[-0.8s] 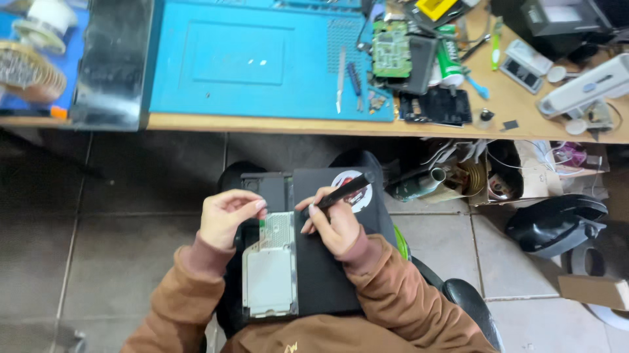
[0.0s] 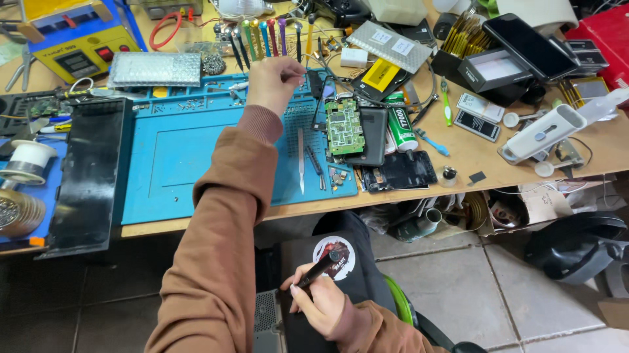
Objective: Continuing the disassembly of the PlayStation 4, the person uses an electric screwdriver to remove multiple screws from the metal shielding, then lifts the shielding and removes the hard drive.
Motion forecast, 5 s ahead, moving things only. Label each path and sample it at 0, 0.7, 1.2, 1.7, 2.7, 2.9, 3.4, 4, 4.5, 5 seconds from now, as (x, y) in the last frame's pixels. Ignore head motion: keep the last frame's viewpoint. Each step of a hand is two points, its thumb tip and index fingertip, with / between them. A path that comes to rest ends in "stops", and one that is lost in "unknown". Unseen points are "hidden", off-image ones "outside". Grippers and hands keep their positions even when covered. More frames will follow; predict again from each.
black electric screwdriver: (316, 271) (319, 272) (319, 273) (319, 273) (320, 274) (320, 274) (321, 274) (337, 266) (331, 253) (276, 230)
left hand: (306, 80)/(310, 75) (307, 91)/(316, 87) (309, 94)/(316, 88) (305, 91)/(319, 87) (307, 97)/(325, 84) (308, 99)/(325, 86) (310, 95)/(323, 85) (305, 100)/(302, 86) (241, 269)/(233, 251) (259, 303)/(223, 257)
right hand: (297, 291)/(295, 295) (298, 289)/(300, 289) (298, 292)/(300, 291) (298, 291)/(300, 292) (298, 292)/(300, 292) (298, 292)/(300, 292) (299, 292)/(301, 292) (311, 281)/(313, 276) (319, 280)/(314, 257) (282, 266)/(277, 241)

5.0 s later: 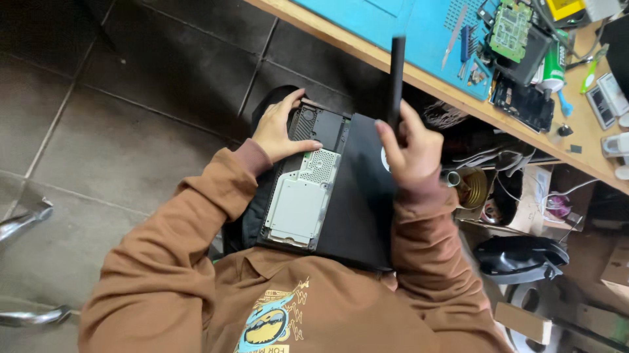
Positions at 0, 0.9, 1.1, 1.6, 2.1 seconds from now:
black electric screwdriver: (395, 93) (416, 37) (422, 22) stops
small dark plastic cover plate: (328, 129) (328, 126) (328, 128) (327, 130) (268, 46)
left hand: (322, 156)/(308, 97) (325, 155)/(321, 117) (322, 149)/(322, 120) (323, 153)/(332, 105) (244, 68)/(286, 60)
right hand: (380, 130)/(393, 103) (403, 14)/(433, 16) (363, 84)/(372, 62) (318, 159)/(339, 99) (326, 152)/(356, 96)

